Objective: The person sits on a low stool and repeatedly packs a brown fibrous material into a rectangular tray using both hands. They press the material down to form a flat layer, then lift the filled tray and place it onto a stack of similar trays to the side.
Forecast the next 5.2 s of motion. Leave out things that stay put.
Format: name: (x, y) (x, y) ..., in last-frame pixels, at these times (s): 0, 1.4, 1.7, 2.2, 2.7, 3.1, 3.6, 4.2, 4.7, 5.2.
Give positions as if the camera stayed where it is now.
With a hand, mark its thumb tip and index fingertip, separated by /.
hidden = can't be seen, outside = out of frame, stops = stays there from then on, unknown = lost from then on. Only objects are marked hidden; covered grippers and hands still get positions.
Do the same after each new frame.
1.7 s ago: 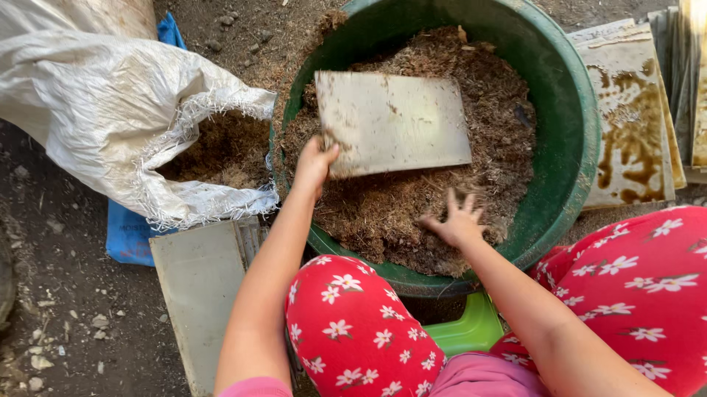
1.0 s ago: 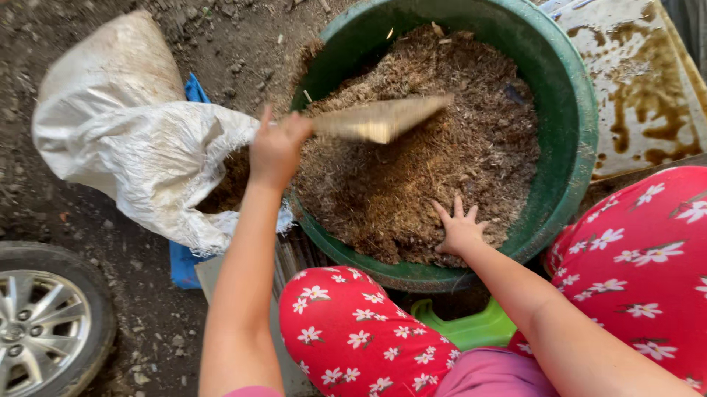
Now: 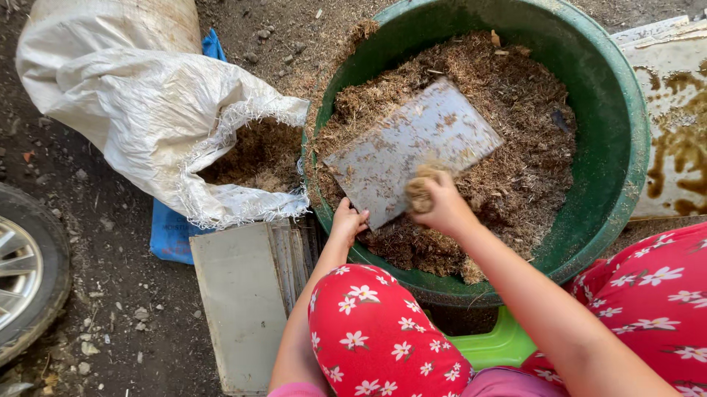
grey rectangular metal sheet: (412, 152) (421, 180) (431, 173) (414, 174) (430, 161) (434, 152) (437, 146) (456, 148) (447, 146) (453, 145)
clump of brown sawdust: (425, 187) (440, 121) (450, 100) (429, 120) (446, 168) (459, 204) (474, 245) (403, 141) (424, 209) (377, 171)
left hand: (369, 211)/(361, 196) (376, 237)/(361, 223) (378, 232)/(365, 221) (370, 237)/(365, 223) (379, 228)/(368, 222) (386, 210)/(378, 203) (385, 215)/(381, 203) (381, 206)/(390, 210) (401, 232)/(396, 222) (401, 228)/(388, 215)
right hand: (411, 217)/(413, 182) (433, 136)/(423, 127) (431, 129)/(435, 88) (424, 145)/(410, 127) (428, 197)/(435, 170) (481, 224)/(523, 206) (474, 265)/(480, 234) (400, 172)/(390, 140) (436, 223)/(415, 216) (375, 199)/(359, 182)

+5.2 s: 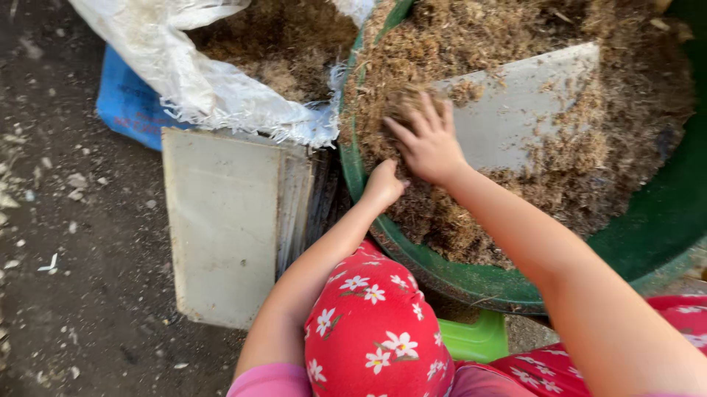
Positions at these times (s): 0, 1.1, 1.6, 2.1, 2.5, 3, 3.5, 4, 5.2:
grey rectangular metal sheet: (508, 112) (493, 115) (486, 118) (463, 132) (484, 126) (488, 114) (489, 112) (493, 115) (489, 126)
clump of brown sawdust: (414, 112) (487, 154) hidden hidden hidden hidden hidden hidden hidden
left hand: (408, 182)/(398, 162) (393, 165)/(392, 159) (401, 174)/(396, 166) (395, 180)/(389, 173) (399, 168)/(396, 169) (391, 152)/(384, 135) (394, 158)/(388, 138) (408, 157)/(406, 144) (407, 179)/(396, 169)
right hand: (398, 145)/(388, 118) (461, 176)/(456, 150) (430, 158)/(438, 126) (551, 60)/(563, 39) (593, 139)/(620, 117) (585, 172)/(616, 156) (459, 237)/(498, 212) (436, 244)/(462, 219) (551, 112)/(574, 89)

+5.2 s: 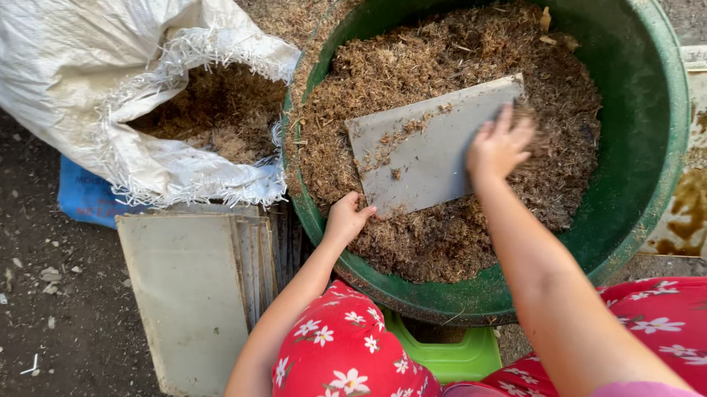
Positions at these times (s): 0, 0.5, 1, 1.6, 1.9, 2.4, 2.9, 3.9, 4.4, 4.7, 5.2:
grey rectangular metal sheet: (436, 146) (435, 147) (433, 143) (440, 140) (440, 143) (446, 140) (264, 154) (199, 259) (244, 386) stops
left hand: (374, 208)/(363, 200) (365, 212)/(353, 199) (366, 206)/(347, 192) (345, 178)/(340, 163) (364, 130)/(348, 122) (301, 82)/(302, 73) (124, 131)/(122, 124) (152, 325)/(140, 336) (222, 96)/(209, 86) (326, 78)/(311, 68) (306, 92)/(290, 86)
right hand: (488, 123)/(503, 100) (396, 121)/(378, 93) (501, 148)/(520, 127) (435, 193)/(416, 173) (517, 167)/(508, 148) (543, 134)/(540, 99) (535, 133)/(534, 91) (557, 120)/(561, 81) outside outside (662, 215)/(635, 211)

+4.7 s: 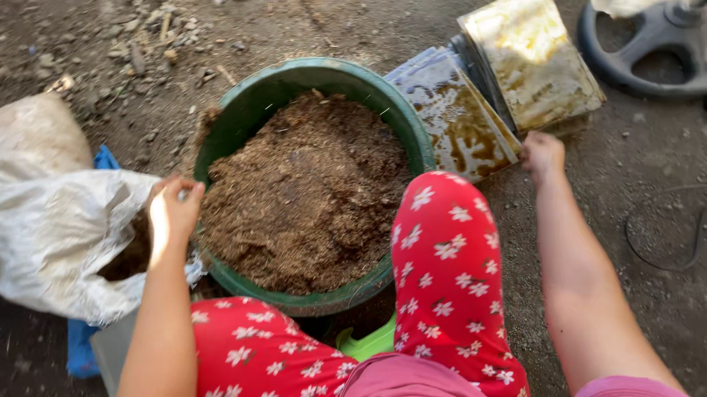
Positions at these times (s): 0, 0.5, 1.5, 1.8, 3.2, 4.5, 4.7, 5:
grease-stained rectangular metal sheet: (457, 124) (457, 124) (475, 123) (479, 143) (484, 113) (366, 102) (345, 100) (294, 177)
left hand: (201, 186)/(191, 186) (200, 201)/(192, 203) (218, 206)/(213, 201) (201, 219)/(197, 214) (214, 211)/(209, 208) (211, 204)/(209, 200) (208, 208)/(206, 203) (250, 246)/(248, 243)
right hand: (520, 131)/(522, 122) (503, 154)/(495, 161) (536, 146)/(524, 141) (541, 183)/(529, 178) (572, 100)/(571, 109) unknown

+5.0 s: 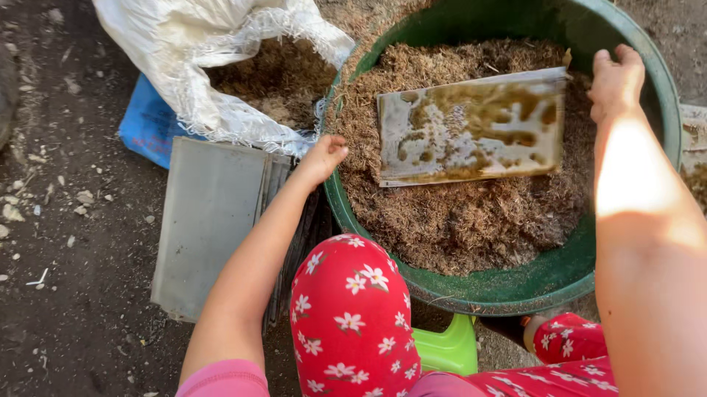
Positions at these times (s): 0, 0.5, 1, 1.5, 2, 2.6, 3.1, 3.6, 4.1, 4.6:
grease-stained rectangular metal sheet: (471, 127) (471, 127) (471, 127) (458, 139) (454, 144) (448, 147) (456, 143) (449, 147) (461, 145) (453, 151)
clump of brown sawdust: hidden hidden hidden hidden (415, 174) (523, 137) (402, 178) (523, 157) (395, 125) (478, 110)
left hand: (349, 150)/(346, 143) (374, 173)/(367, 155) (361, 164)/(360, 142) (381, 169)/(379, 166) (387, 192)/(381, 179) (382, 202)/(363, 202) (379, 193)/(366, 190) (384, 200)/(369, 198) (385, 197)/(369, 187) (385, 200)/(367, 190)
right hand: (595, 47)/(607, 43) (492, 222)/(527, 202) (419, 251)/(445, 206) (457, 253)/(453, 227) (405, 198)/(434, 155) (500, 134)/(510, 115) (382, 190)/(389, 161) (507, 152)/(532, 138) (396, 120)/(390, 92) (452, 121)/(463, 91)

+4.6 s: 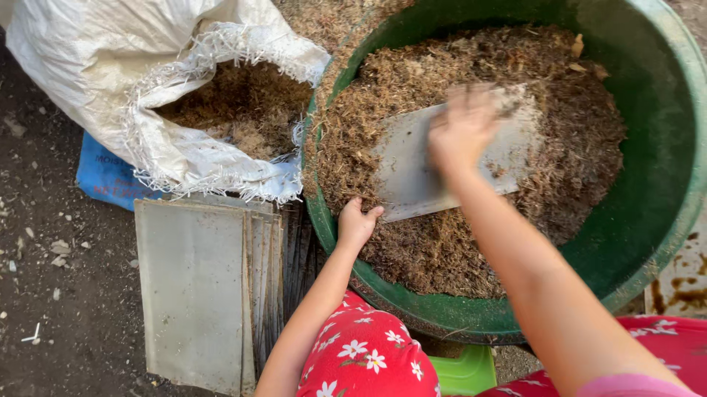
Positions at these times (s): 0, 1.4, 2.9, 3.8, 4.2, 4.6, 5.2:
grease-stained rectangular metal sheet: (451, 152) (461, 139) (469, 148) (463, 147) (467, 143) (472, 143) (467, 152)
clump of brown sawdust: hidden hidden hidden hidden hidden (456, 210) (430, 122)
left hand: (382, 208)/(362, 197) (395, 198)/(385, 184) (381, 210)/(379, 202) (378, 201)/(366, 192) (388, 192)/(376, 184) (393, 194)/(381, 186) (381, 211)/(370, 204)
right hand: (447, 119)/(456, 84) (458, 252)/(475, 222) (381, 176)/(385, 151) (495, 225)/(525, 212) (446, 266)/(476, 234) (447, 233)/(459, 211) (406, 151)/(404, 126)

